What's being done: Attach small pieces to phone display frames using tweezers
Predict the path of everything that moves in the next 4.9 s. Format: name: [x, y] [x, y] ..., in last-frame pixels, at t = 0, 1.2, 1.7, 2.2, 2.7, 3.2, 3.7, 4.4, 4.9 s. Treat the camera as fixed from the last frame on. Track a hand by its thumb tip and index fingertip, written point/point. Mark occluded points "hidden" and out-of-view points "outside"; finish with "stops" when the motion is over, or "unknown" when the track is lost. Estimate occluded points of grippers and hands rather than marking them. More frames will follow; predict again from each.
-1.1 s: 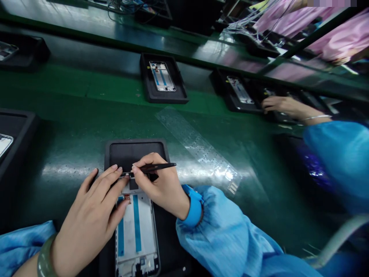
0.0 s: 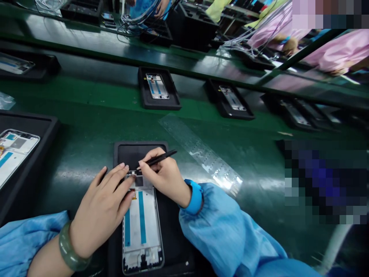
black tweezers: [156, 160] [275, 176] [275, 181] [271, 192] [265, 188] [275, 188] [239, 186] [227, 175] [228, 174]
black tray with phone display frame: [145, 212] [116, 142] [97, 116] [69, 76] stops
black tray with phone display frame: [159, 88] [159, 88] [159, 88] [159, 88] [159, 88] [159, 88] [159, 88] [127, 80] [132, 128]
left hand: [130, 192]/[136, 177] [138, 150]/[129, 148] unknown
right hand: [142, 163]/[143, 163] [252, 161]/[253, 162] [254, 172]/[253, 172] [249, 184]/[253, 183] [245, 183]/[247, 180] [259, 177]/[256, 173] [212, 181]/[214, 169] [206, 169]/[205, 165] [210, 168]/[207, 165]

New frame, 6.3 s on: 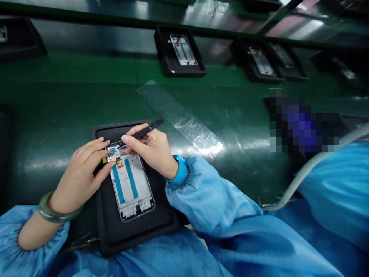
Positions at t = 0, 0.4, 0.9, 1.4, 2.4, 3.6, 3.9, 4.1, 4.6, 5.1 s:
black tweezers: [141, 133] [134, 140] [138, 130] [136, 132] [141, 129] [134, 134] [126, 144] [140, 128] [134, 137] [132, 137]
left hand: [111, 164]/[112, 154] [108, 161]/[112, 157] [113, 164]/[115, 154] [114, 165]/[115, 154] [115, 164]/[118, 151] stops
right hand: [121, 139]/[127, 137] [113, 152]/[117, 146] [121, 134]/[128, 132] [119, 138]/[125, 137] [119, 135]/[125, 132] [121, 137]/[119, 138] [117, 141]/[114, 142] [121, 135]/[122, 133] [118, 140]/[117, 139] [116, 139]/[115, 139]

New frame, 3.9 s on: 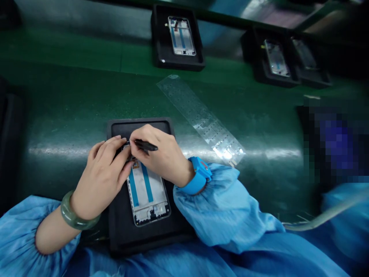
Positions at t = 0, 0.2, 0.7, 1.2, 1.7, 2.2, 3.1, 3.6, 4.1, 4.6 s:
black tweezers: [144, 145] [164, 129] [155, 139] [152, 138] [158, 128] [140, 144] [156, 129] [154, 133] [147, 144] [148, 136]
right hand: [135, 141]/[132, 141] [141, 134]/[142, 133] [136, 140]/[136, 139] [134, 139]/[134, 138] [140, 133]/[141, 134] [134, 141]/[132, 141] [138, 135]/[140, 132] [136, 137]/[138, 133] [133, 143]/[130, 145] [134, 139]/[134, 139]

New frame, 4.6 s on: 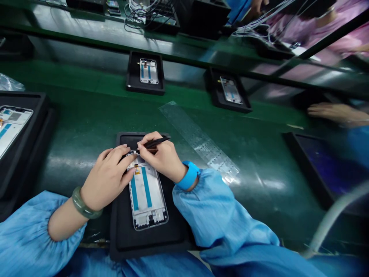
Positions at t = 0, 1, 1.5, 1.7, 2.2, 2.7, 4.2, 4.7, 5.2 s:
black tweezers: [152, 144] [222, 125] [194, 130] [191, 132] [191, 133] [258, 148] [270, 173] [237, 159] [201, 153]
black tray with phone display frame: [148, 194] [130, 160] [110, 59] [77, 53] [70, 48] stops
black tray with phone display frame: [146, 72] [146, 72] [146, 72] [146, 72] [144, 64] [156, 129] [156, 189] stops
left hand: [134, 167]/[137, 156] [159, 158]/[155, 146] [95, 78]/[90, 76] [84, 71]/[85, 69] [125, 90]/[123, 86] [124, 162]/[120, 158] [224, 197]/[228, 183] [181, 163]/[174, 164] [157, 167]/[152, 171]
right hand: [141, 146]/[141, 145] [206, 117]/[211, 119] [179, 128]/[181, 128] [177, 129]/[179, 130] [178, 131]/[178, 131] [248, 140]/[247, 142] [257, 164]/[253, 162] [209, 155]/[208, 149] [173, 157]/[176, 151]

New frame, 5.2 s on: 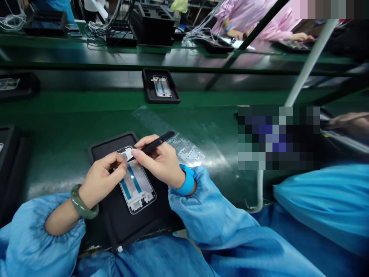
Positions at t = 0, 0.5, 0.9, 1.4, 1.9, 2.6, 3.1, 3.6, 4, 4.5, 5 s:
black tweezers: [152, 145] [132, 139] [132, 141] [131, 142] [139, 137] [132, 140] [133, 138] [129, 138] [127, 142] stops
left hand: [127, 165]/[125, 169] [119, 170]/[115, 159] [120, 171]/[117, 161] [120, 171]/[118, 159] [119, 169]/[121, 158] [119, 168]/[120, 155] stops
right hand: [131, 153]/[135, 148] [121, 141]/[126, 139] [119, 146]/[124, 145] [119, 145]/[124, 145] [123, 141]/[127, 139] [120, 144]/[121, 142] [121, 143]/[121, 141] [118, 145]/[119, 142] [117, 147]/[117, 145] stops

